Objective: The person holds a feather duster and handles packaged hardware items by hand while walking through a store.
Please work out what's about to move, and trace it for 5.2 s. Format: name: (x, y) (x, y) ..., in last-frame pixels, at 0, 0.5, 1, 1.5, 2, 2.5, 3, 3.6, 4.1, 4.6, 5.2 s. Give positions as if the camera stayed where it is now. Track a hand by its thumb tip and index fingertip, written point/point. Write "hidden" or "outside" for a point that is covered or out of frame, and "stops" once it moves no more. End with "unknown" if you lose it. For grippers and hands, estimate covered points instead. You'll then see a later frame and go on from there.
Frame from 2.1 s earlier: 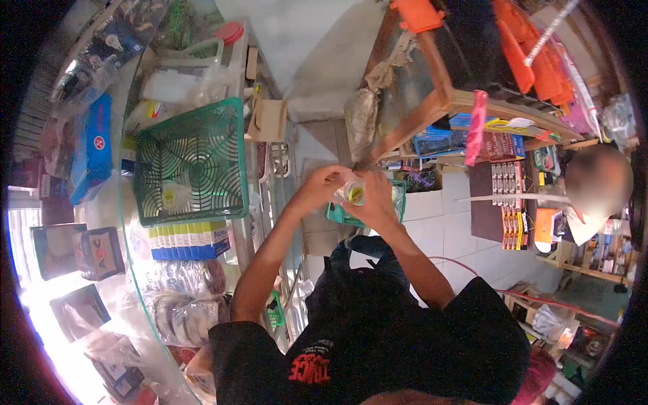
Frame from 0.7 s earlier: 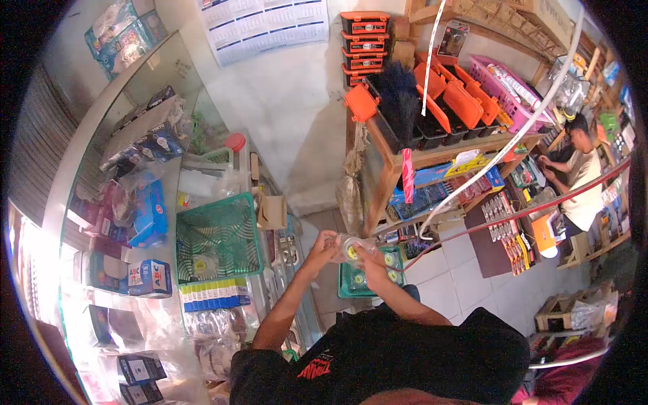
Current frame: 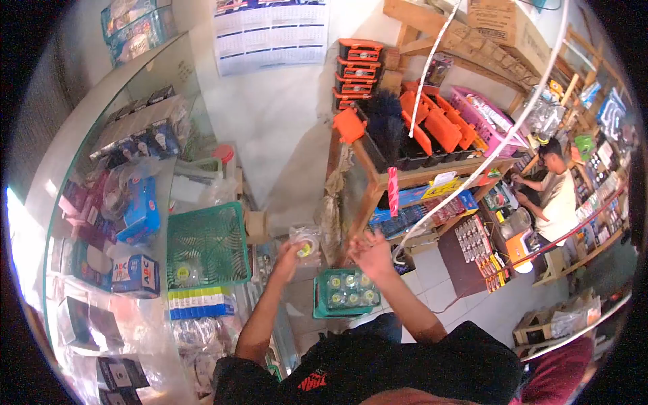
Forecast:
dark blue feather duster with pink handle: (388, 145) (388, 145) (363, 181) (325, 279) (329, 270) (326, 276) (325, 276) (338, 263) (334, 263) (334, 265) (329, 270)
clear packaged hardware item with yellow label: (305, 247) (298, 250) (290, 245) (285, 247) (280, 250) hidden hidden (289, 249) (284, 248) hidden hidden
left hand: (302, 243)/(308, 240) (298, 245)/(305, 239) (281, 236)/(296, 234) (270, 235)/(293, 229) (261, 232)/(290, 226) (265, 232)/(297, 228) (270, 231)/(298, 228) (269, 232)/(296, 229) (269, 232)/(297, 229) (271, 230)/(297, 228) (265, 233)/(294, 226)
right hand: (377, 229)/(364, 232) (403, 171)/(388, 180) (378, 239)/(373, 230) (360, 304)/(368, 316) (363, 303)/(360, 303) (366, 301)/(363, 301) (368, 302)/(368, 307) (370, 300)/(369, 304) (368, 298)/(371, 307) (369, 300)/(373, 308) (371, 296)/(377, 306)

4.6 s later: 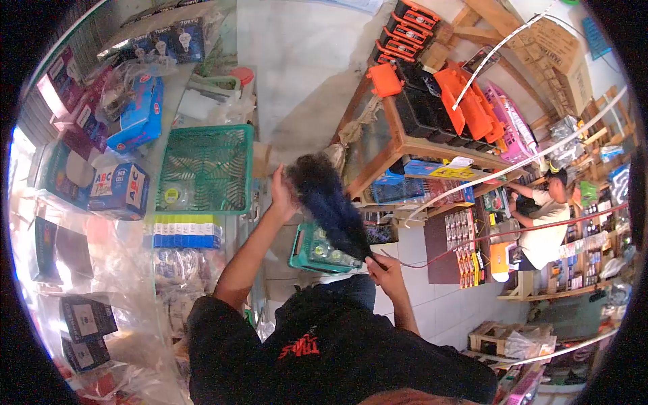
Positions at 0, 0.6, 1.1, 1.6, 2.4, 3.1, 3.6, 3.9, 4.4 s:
dark blue feather duster with pink handle: (338, 216) (333, 219) (339, 211) (340, 209) (337, 221) (346, 217) (353, 214) (350, 218) (338, 228)
clear packaged hardware item with yellow label: hidden hidden (292, 187) (297, 186) (299, 194) (301, 201) (299, 181) (297, 179) (295, 176)
left hand: (283, 162)/(311, 166) (274, 165)/(304, 165) (270, 165)/(298, 164) (270, 164)/(303, 164) (305, 180)/(309, 166) (295, 175)/(311, 182) (292, 167)/(308, 173) (293, 169)/(308, 173) (285, 164)/(308, 171)
right hand: (367, 261)/(369, 271) (370, 257)/(374, 269) (370, 255)/(372, 266) (368, 257)/(371, 268) (378, 255)/(384, 268) (383, 259)/(389, 271) stops

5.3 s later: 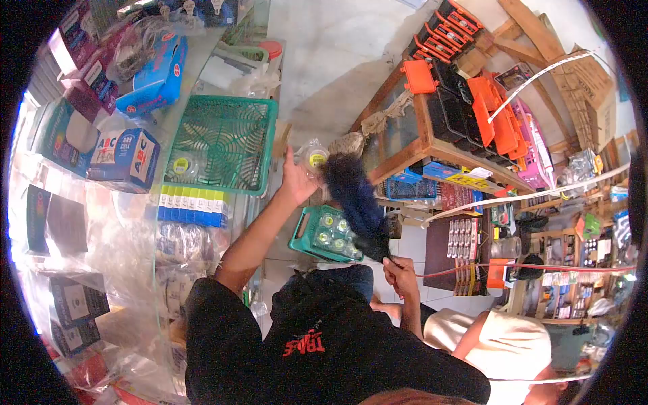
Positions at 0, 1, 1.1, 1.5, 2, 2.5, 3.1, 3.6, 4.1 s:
dark blue feather duster with pink handle: (363, 214) (358, 207) (385, 198) (359, 194) (357, 198) (353, 210) (349, 209) (361, 212) (399, 206)
clear packaged hardware item with yellow label: (316, 159) (313, 156) (320, 162) (324, 166) (317, 159) (309, 150) (321, 145) (319, 155) (326, 161)
left hand: (285, 145)/(326, 150) (296, 143)/(323, 144) (313, 150)/(329, 151) (312, 154)/(325, 158) (291, 141)/(322, 140) (300, 142)/(323, 137) (313, 149)/(328, 149) (320, 159)/(329, 155) (339, 177)/(335, 153)
right hand: (386, 261)/(390, 274) (382, 254)/(384, 266) (386, 246)/(387, 255) (373, 240)/(375, 251) (369, 247)/(370, 263) (372, 257)/(375, 272) (377, 253)/(381, 268) (380, 259)/(383, 276) (393, 252)/(391, 269)

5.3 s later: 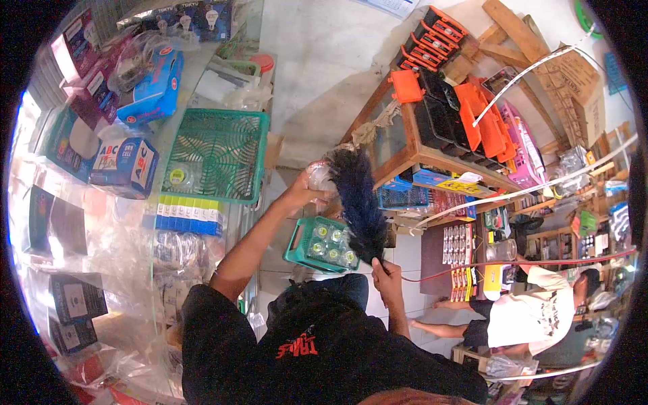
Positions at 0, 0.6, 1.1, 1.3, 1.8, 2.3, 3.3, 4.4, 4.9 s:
dark blue feather duster with pink handle: (361, 214) (337, 223) (344, 224) (341, 224) (351, 215) (352, 208) (448, 118) (442, 127) (442, 127)
clear packaged hardware item with yellow label: (321, 177) (315, 173) (309, 169) (308, 167) (310, 177) (314, 173) (313, 176) (334, 199) (316, 141)
left hand: (328, 194)/(326, 165) (322, 196)/(323, 175) (290, 154)/(323, 161) (290, 153)/(325, 160) (302, 159)/(327, 164) (302, 160)/(324, 161) (310, 169)/(319, 167) (331, 215)/(341, 193) (319, 181)/(313, 167)
right hand: (373, 261)/(375, 277) (369, 264)/(372, 274) (377, 263)/(383, 276) (376, 263)/(381, 275) (373, 260)/(377, 275) (361, 252)/(358, 266) (451, 159)/(466, 136) (341, 195)/(322, 201) (325, 146)/(322, 131)

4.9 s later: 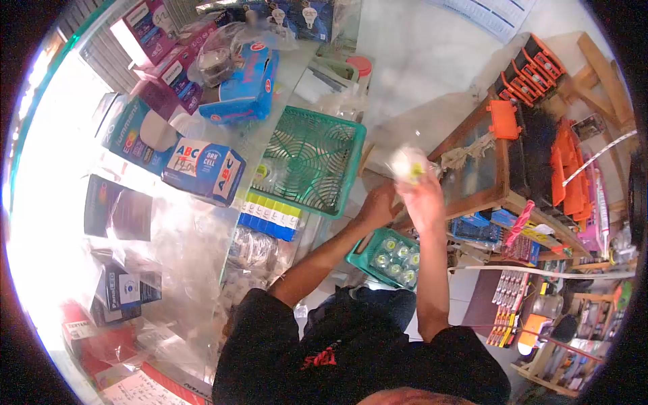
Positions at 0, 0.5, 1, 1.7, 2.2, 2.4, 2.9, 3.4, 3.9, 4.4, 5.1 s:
clear packaged hardware item with yellow label: (410, 165) (279, 145) (285, 146) (276, 142) stops
clear packaged hardware item with yellow label: (409, 276) (409, 276) (409, 276) (409, 276) (409, 276) (409, 276) (409, 274) (408, 273) (406, 267) (410, 258) (398, 230)
left hand: (403, 203)/(400, 187) (404, 220)/(402, 208) (406, 218)/(404, 201) (395, 236)/(389, 230) (389, 240)/(379, 234) (390, 240)/(381, 233) (390, 246)/(383, 236) (392, 255)/(383, 246) (387, 272)/(374, 254) (411, 264)/(410, 253) (402, 233)/(407, 230)
right hand: (421, 178)/(419, 159) (274, 139)/(273, 119) (277, 145)/(278, 128) (420, 232)/(416, 233) (390, 266)/(393, 268) (400, 272)/(417, 270) (402, 277)/(418, 271) (405, 275)/(416, 270) (408, 265)/(410, 268) (418, 266)/(417, 255) (545, 225)/(528, 206)

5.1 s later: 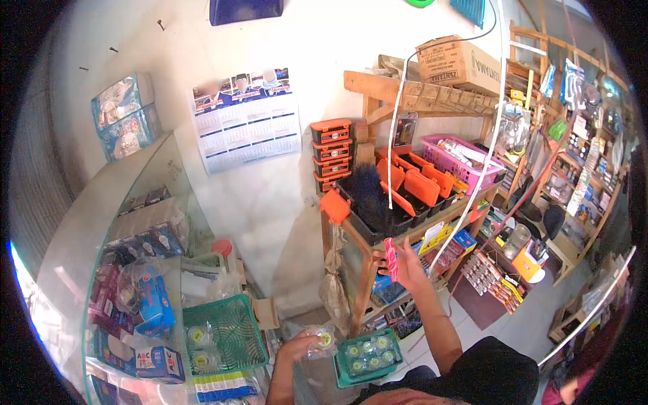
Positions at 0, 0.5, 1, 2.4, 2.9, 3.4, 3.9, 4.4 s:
dark blue feather duster with pink handle: (377, 211) (375, 213) (344, 326) (362, 314) (339, 327) (347, 320) (347, 314) (340, 315)
clear packaged hardware item with yellow label: (322, 340) (322, 338) hidden (336, 357) (335, 363) (337, 363) (334, 361) (330, 360)
left hand: (322, 340)/(327, 335) (318, 330)/(326, 331) (289, 316)/(307, 310) (338, 351)/(347, 348) (343, 365)/(349, 364) (348, 358)/(352, 358) (347, 356)/(351, 354) (343, 353)/(347, 356)
right hand: (408, 239)/(385, 244) (391, 259)/(383, 259) (387, 347)/(385, 357) (382, 347)/(382, 342) (357, 359)/(362, 361) (358, 356)/(366, 359) (356, 352)/(358, 354) (352, 352)/(355, 354)

